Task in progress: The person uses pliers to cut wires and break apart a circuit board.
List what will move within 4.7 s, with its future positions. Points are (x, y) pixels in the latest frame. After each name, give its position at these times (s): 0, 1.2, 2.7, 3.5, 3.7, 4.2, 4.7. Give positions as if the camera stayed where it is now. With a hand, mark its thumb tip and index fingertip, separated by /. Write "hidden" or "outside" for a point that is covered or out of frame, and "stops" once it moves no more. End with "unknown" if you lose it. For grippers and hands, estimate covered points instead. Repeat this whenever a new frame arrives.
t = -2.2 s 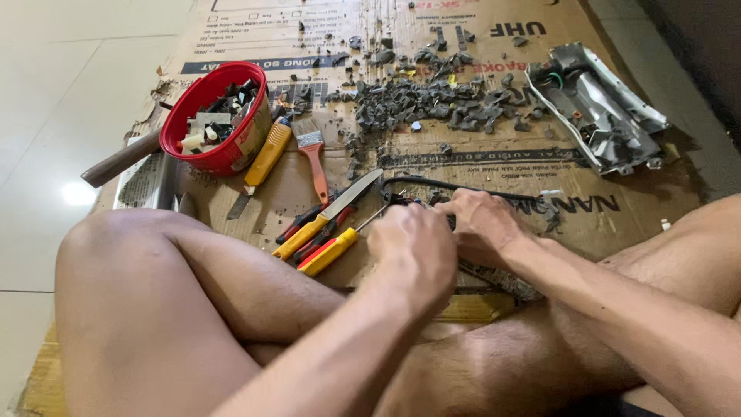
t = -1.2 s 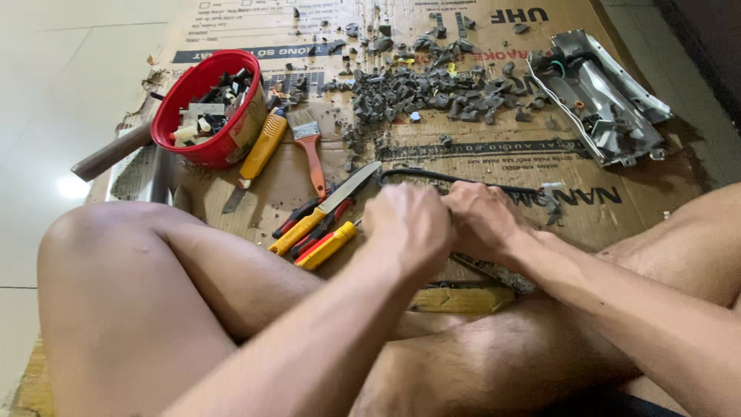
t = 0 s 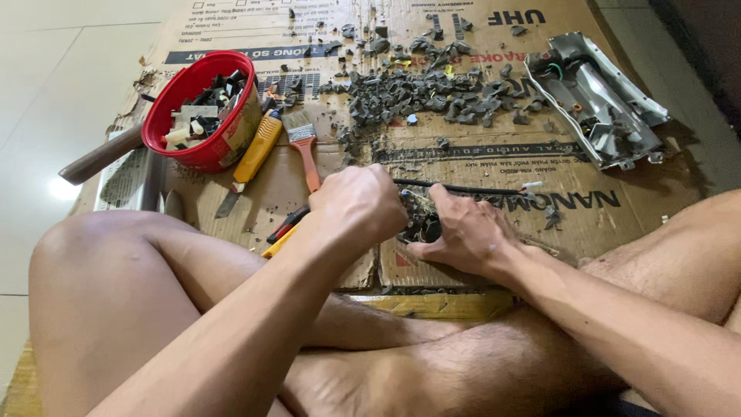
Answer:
circuit board with black cable: (472, 229) (473, 231) (467, 238) (465, 245) stops
small flat screwdriver with amber handle: hidden hidden (378, 202) (371, 230) (371, 232) (373, 231) hidden
left hand: (382, 206)/(387, 219) (401, 193)/(399, 204) (392, 197)/(395, 206) (379, 239)/(375, 245) (378, 244)/(373, 245) (380, 244)/(374, 250) (392, 201)/(391, 222)
right hand: (409, 252)/(434, 213) (406, 239)/(435, 205) (422, 205)/(434, 216) (417, 201)/(441, 215) (456, 159)/(446, 212) (455, 172)/(457, 206) (432, 261)/(453, 223)

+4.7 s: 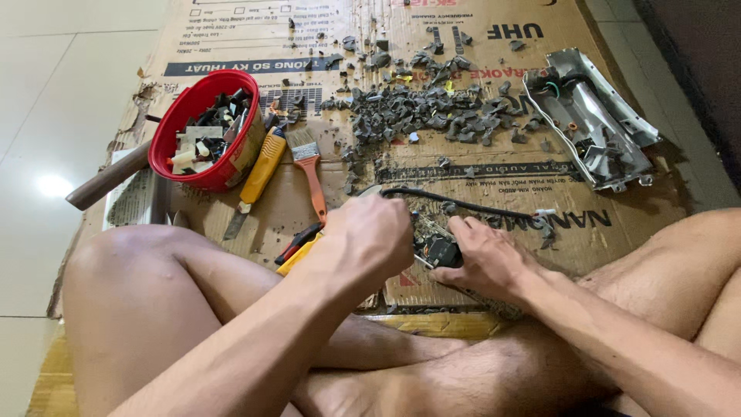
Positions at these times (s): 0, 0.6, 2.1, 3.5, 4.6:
small flat screwdriver with amber handle: hidden hidden hidden (367, 257) (390, 209)
left hand: (397, 231)/(395, 249) (382, 238)/(373, 242) (392, 264)/(398, 261) (376, 258)/(378, 267) (401, 224)/(389, 216)
right hand: (433, 279)/(453, 241) (435, 278)/(453, 242) (440, 274)/(459, 244) (447, 272)/(455, 234) (447, 268)/(451, 232)

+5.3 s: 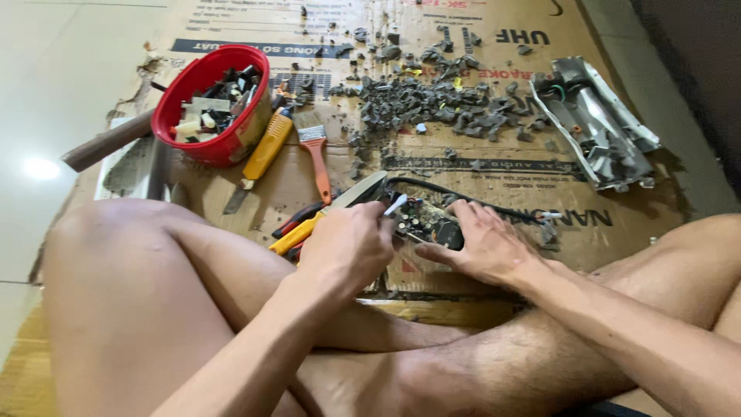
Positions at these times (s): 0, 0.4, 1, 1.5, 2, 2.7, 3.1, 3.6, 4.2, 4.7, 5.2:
small flat screwdriver with amber handle: (384, 214) hidden hidden hidden (405, 229) hidden hidden (380, 268) stops
knife with yellow handle: (328, 213) (328, 213) (328, 213) (328, 213) (328, 213) (328, 213) (328, 213) (340, 211) (281, 161) (277, 188) (277, 188)
paintbrush with orange handle: (315, 152) (315, 152) (315, 152) (315, 152) (315, 152) (315, 152) (315, 152) (315, 152) (296, 141) (318, 151) (318, 151)
pliers with red and black handles: (308, 225) (308, 225) (308, 225) (308, 225) (308, 225) (308, 225) (308, 225) (308, 225) (308, 225) (353, 207) (332, 195)
left hand: (390, 219)/(386, 227) (397, 233)/(393, 242) (420, 209)/(406, 227) (407, 250)/(410, 251) (412, 234)/(417, 236) (425, 230)/(416, 240) (416, 249)/(426, 244) (339, 219)/(318, 206) (292, 188)/(267, 158) (322, 230)/(322, 213) (315, 206)/(303, 189)
right hand: (419, 247)/(448, 217) (417, 244)/(432, 208) (426, 213)/(435, 217) (418, 190)/(414, 198) (433, 187)/(433, 192) (427, 221)/(422, 201) (417, 219)/(422, 202) (454, 250)/(462, 209) stops

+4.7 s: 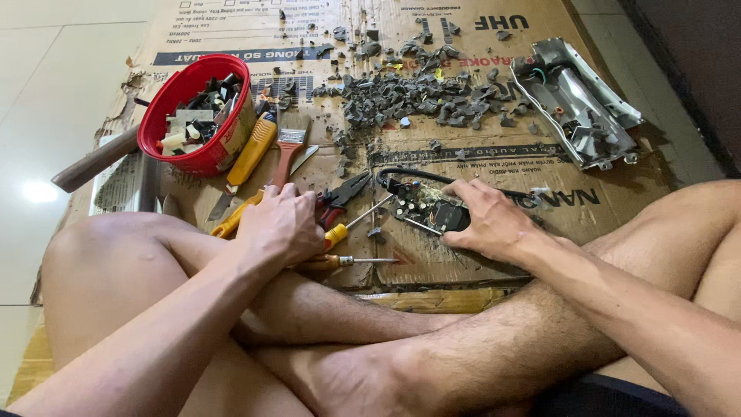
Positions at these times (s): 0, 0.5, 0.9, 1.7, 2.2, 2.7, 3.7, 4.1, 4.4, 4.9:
pliers with red and black handles: (330, 204) (309, 194) (348, 195) (366, 184) (381, 233) (393, 237) (292, 189) stops
left hand: (310, 229)/(310, 212) (302, 206)/(289, 191) (324, 216)/(331, 195) (353, 226)/(368, 189) (391, 243)/(390, 242) (405, 246)/(411, 253) (414, 212)/(417, 196) (325, 167)/(331, 182) (249, 132)/(235, 143) (339, 255)/(328, 242)
right hand: (445, 240)/(445, 195) (440, 238)/(444, 196) (442, 237)/(443, 194) (436, 239)/(442, 195) (443, 241)/(446, 205) (440, 211)/(436, 193) (432, 204)/(428, 210) (435, 198)/(438, 208) (427, 211)/(442, 200) (424, 226)/(431, 203)

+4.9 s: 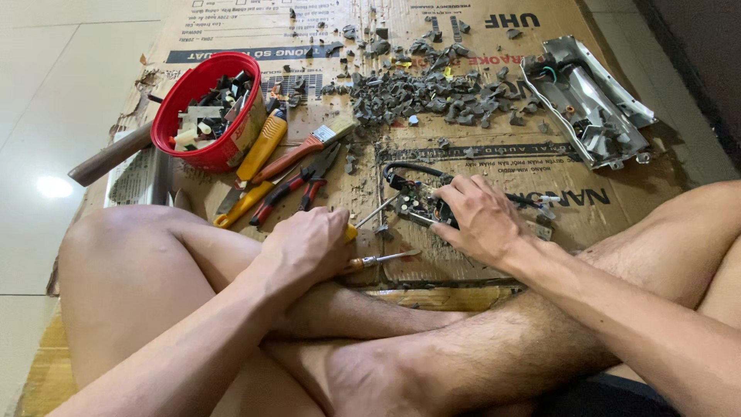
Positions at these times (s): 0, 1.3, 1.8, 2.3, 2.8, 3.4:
circuit board with black cable: (465, 217) (475, 212) (480, 208) (474, 212) stops
small flat screwdriver with amber handle: (368, 261) hidden hidden hidden (398, 221) hidden
left hand: (347, 251)/(337, 238) (384, 204)/(378, 215) (426, 188)/(410, 206) (402, 230)/(401, 231) (400, 233)/(407, 239) (390, 218)/(391, 211)

